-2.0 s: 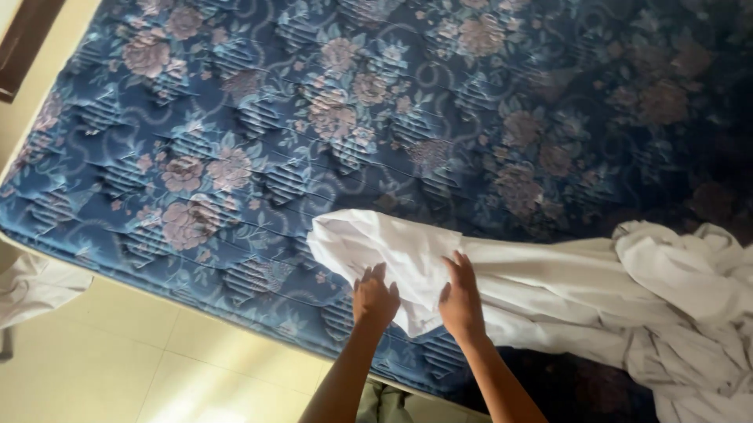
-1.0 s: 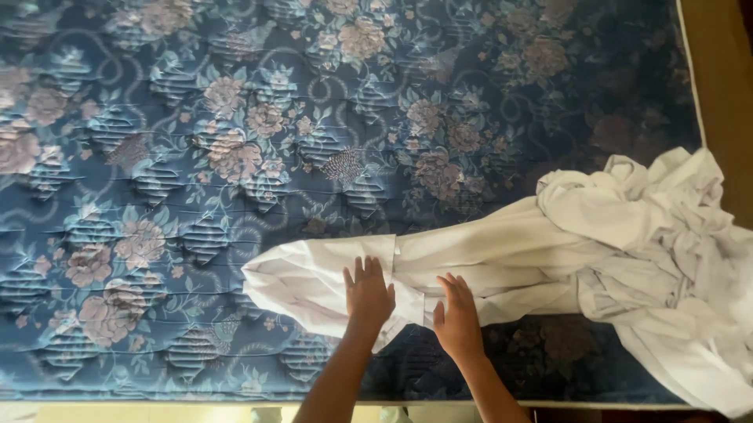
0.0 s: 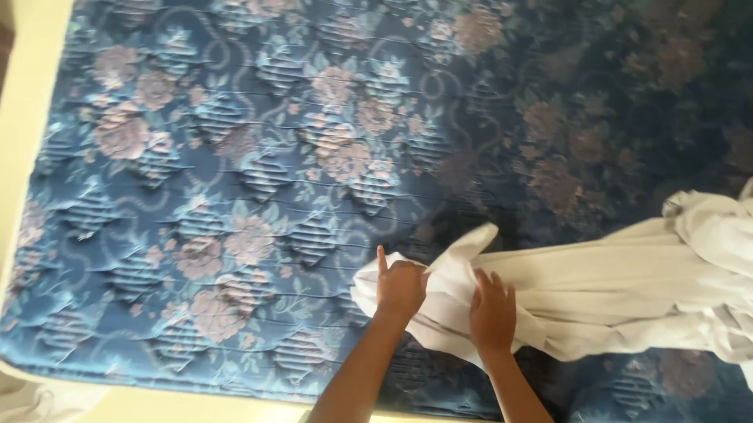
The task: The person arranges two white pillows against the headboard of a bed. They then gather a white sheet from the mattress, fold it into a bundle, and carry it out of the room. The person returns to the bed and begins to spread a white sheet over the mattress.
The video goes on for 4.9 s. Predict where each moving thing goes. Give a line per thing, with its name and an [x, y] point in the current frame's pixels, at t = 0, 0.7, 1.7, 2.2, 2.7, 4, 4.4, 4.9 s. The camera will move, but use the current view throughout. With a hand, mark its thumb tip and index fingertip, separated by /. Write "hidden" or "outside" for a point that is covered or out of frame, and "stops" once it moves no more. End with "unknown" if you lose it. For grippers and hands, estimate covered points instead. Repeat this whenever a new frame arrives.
white bed sheet: [588, 294] [493, 388] [469, 406] [540, 322] [509, 282] [515, 361] [399, 402] [277, 404]
left hand: [428, 275]/[420, 274] [339, 310]/[339, 321] [285, 336]/[243, 320] [434, 355]/[430, 313] [455, 339]/[455, 326] [346, 334]/[348, 331] [261, 337]/[260, 314] [157, 339]/[163, 329]
right hand: [478, 287]/[478, 270] [395, 286]/[395, 275] [368, 344]/[360, 322] [486, 373]/[487, 344] [519, 367]/[515, 331] [495, 308]/[509, 267] [420, 269]/[419, 228] [328, 245]/[313, 206]

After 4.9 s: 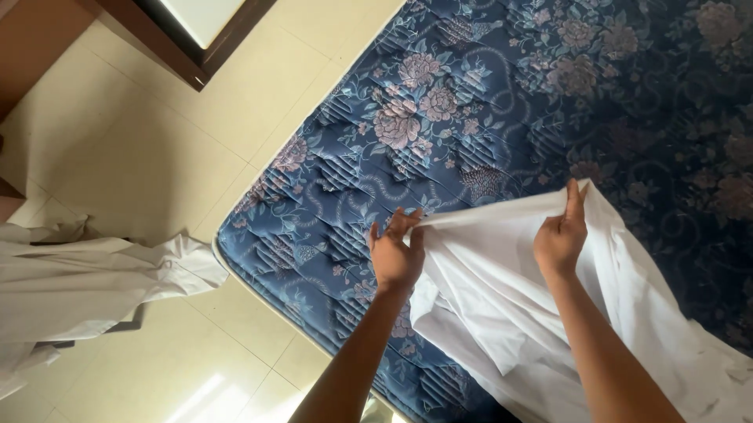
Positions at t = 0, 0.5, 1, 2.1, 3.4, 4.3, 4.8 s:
white bed sheet: [541, 305] [572, 321] [721, 375] outside [685, 380] stops
left hand: [418, 228]/[420, 223] [428, 234]/[405, 209] [477, 229]/[453, 187] outside outside outside unknown
right hand: [560, 216]/[573, 181] [546, 202]/[564, 172] [573, 292]/[575, 245] outside outside unknown

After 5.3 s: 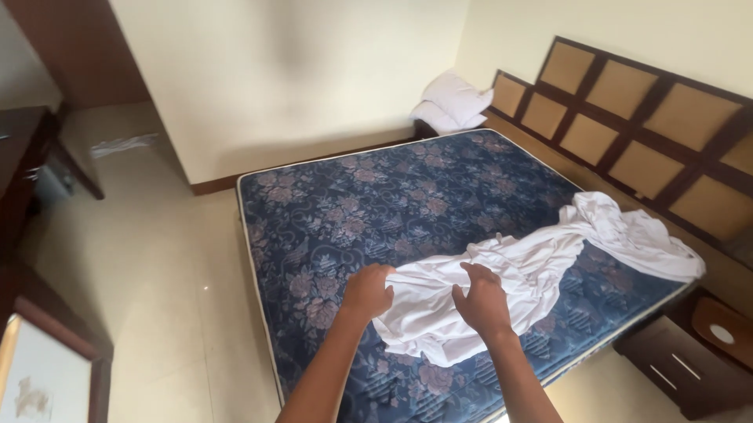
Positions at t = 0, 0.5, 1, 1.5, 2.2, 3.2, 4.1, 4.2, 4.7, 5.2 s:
left hand: [391, 288]/[392, 272] [377, 287]/[382, 273] [372, 270]/[377, 257] [374, 256]/[384, 245] [373, 247]/[385, 239] [360, 208]/[371, 202] [352, 174]/[364, 169] [353, 173]/[364, 167] [361, 178]/[372, 172] [367, 168]/[377, 165]
right hand: [457, 288]/[465, 265] [427, 299]/[440, 280] [404, 285]/[419, 268] [389, 271]/[408, 258] [382, 268]/[402, 259] [369, 219]/[388, 211] [357, 191]/[374, 184] [359, 189]/[376, 182] [365, 185]/[381, 180] [364, 180]/[379, 177]

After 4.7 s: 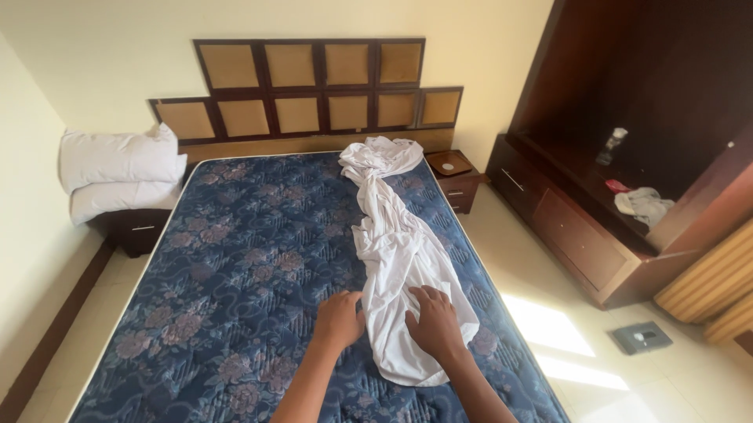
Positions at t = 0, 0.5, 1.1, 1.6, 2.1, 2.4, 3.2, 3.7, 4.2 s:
left hand: [362, 314]/[360, 295] [335, 298]/[337, 282] [350, 288]/[351, 274] [358, 282]/[357, 269] [370, 268]/[370, 257] [380, 259]/[381, 249] [388, 253]/[388, 247] [387, 282]/[387, 268] [385, 285]/[386, 275]
right hand: [409, 314]/[412, 289] [379, 311]/[387, 289] [391, 294]/[396, 274] [402, 279]/[405, 261] [404, 272]/[408, 255] [413, 263]/[419, 248] [409, 258]/[416, 247] [399, 277]/[401, 264] [399, 284]/[395, 270]

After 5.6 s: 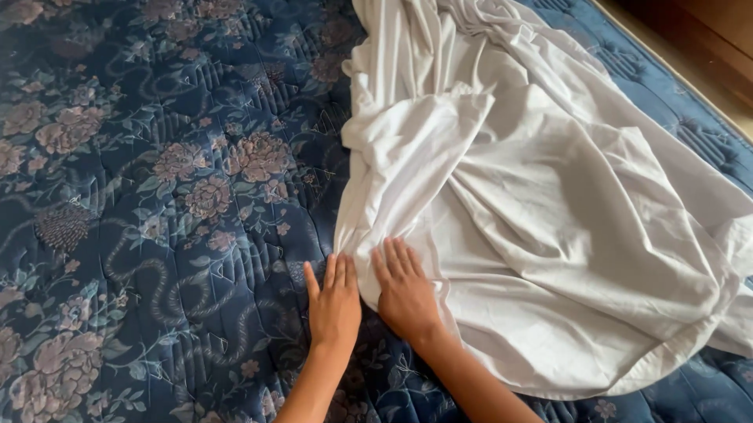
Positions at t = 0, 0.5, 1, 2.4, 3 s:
white bed sheet: [518, 188] [500, 191] [502, 192] [544, 202] [541, 211]
left hand: [349, 283]/[346, 257] [359, 252]/[356, 222] [375, 246]/[369, 228] [387, 257]/[392, 229] [340, 277]/[346, 252]
right hand: [390, 286]/[379, 249] [391, 271]/[378, 227] [390, 240]/[384, 227] [426, 259]/[423, 244] [372, 261]/[366, 250]

